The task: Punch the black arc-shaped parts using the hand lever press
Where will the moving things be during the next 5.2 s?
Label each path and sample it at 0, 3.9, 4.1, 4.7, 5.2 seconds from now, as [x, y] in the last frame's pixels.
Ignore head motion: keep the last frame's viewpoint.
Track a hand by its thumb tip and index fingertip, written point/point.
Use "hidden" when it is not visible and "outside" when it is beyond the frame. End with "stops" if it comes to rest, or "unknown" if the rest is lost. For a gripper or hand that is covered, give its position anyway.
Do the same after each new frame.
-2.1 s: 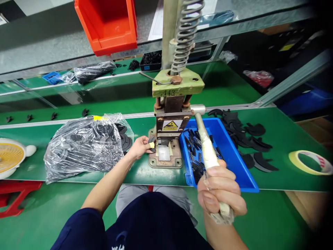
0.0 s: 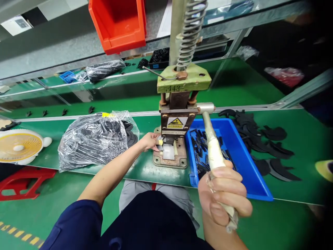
tape-wrapped press lever: [215, 153] hidden [216, 155] [295, 131] [271, 129]
black arc-shaped part: [160, 145] [164, 145] [163, 146] [154, 146] [152, 159]
left hand: [163, 144]/[159, 142] [162, 140]/[159, 139] [163, 142]/[160, 140] [160, 146]/[157, 142] [155, 160]/[156, 154]

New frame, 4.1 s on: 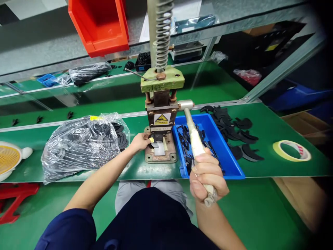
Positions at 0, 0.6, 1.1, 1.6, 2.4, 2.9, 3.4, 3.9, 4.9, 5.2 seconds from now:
tape-wrapped press lever: [197, 144] [248, 115] [260, 116] stops
black arc-shaped part: [154, 143] [143, 144] [141, 156] [138, 164] [112, 114] [100, 113] [89, 111] stops
small black plastic strip: hidden hidden hidden hidden hidden hidden hidden [180, 154] [165, 161] [165, 160]
left hand: [154, 140]/[151, 139] [151, 144]/[148, 140] [147, 157]/[148, 151] [145, 162]/[151, 161] [121, 117]/[118, 117] unknown
right hand: [193, 178]/[197, 182] [194, 143]/[216, 125] [150, 159]/[148, 164] [146, 168]/[146, 169] [168, 164]/[166, 164] unknown

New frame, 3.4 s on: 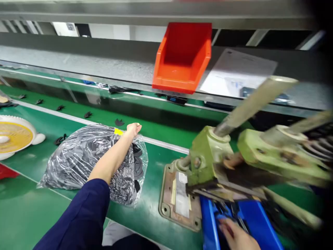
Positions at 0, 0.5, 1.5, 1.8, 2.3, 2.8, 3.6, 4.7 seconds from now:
small black plastic strip: hidden [224, 239] [204, 244] [201, 240] [199, 240] [198, 240] [178, 188] hidden
left hand: [138, 123]/[137, 122] [196, 233]/[192, 215] [200, 245]/[205, 246] [197, 244]/[198, 235] [196, 246]/[196, 240] [193, 244]/[195, 245] [175, 189]/[176, 190] [170, 190]/[181, 191]

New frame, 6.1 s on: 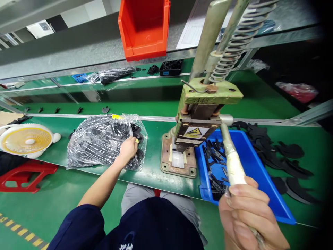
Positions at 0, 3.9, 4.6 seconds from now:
black arc-shaped part: hidden [177, 152] [169, 149]
left hand: [136, 141]/[137, 143] [171, 152]/[167, 149] [137, 145]/[136, 143]
right hand: [236, 215]/[232, 219] [233, 215]/[236, 221] [234, 212]/[242, 224]

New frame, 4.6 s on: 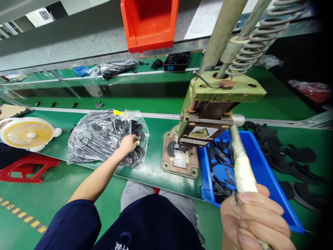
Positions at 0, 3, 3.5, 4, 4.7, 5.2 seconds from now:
tape-wrapped press lever: [243, 172] hidden [238, 168] [279, 165] outside outside
black arc-shaped part: [171, 149] [176, 152] [177, 153] [175, 153] [169, 154] [164, 169]
left hand: [137, 143]/[137, 141] [173, 147]/[176, 143] [176, 149]/[173, 145] [177, 149]/[171, 143] [172, 157]/[169, 149] [166, 170]/[171, 168]

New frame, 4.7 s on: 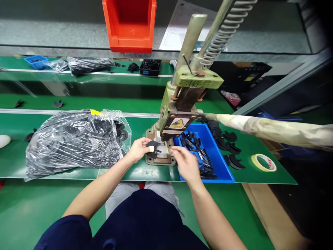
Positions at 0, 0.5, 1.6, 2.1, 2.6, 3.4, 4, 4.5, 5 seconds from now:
black arc-shaped part: [154, 147] [152, 159] [122, 109] [106, 106] [91, 103] stops
small black plastic strip: hidden hidden hidden hidden hidden [172, 159] [168, 163] [166, 168] [164, 163]
left hand: [156, 149]/[152, 143] [153, 160]/[157, 158] [122, 109]/[121, 109] unknown
right hand: [174, 150]/[173, 149] [155, 165]/[151, 167] unknown

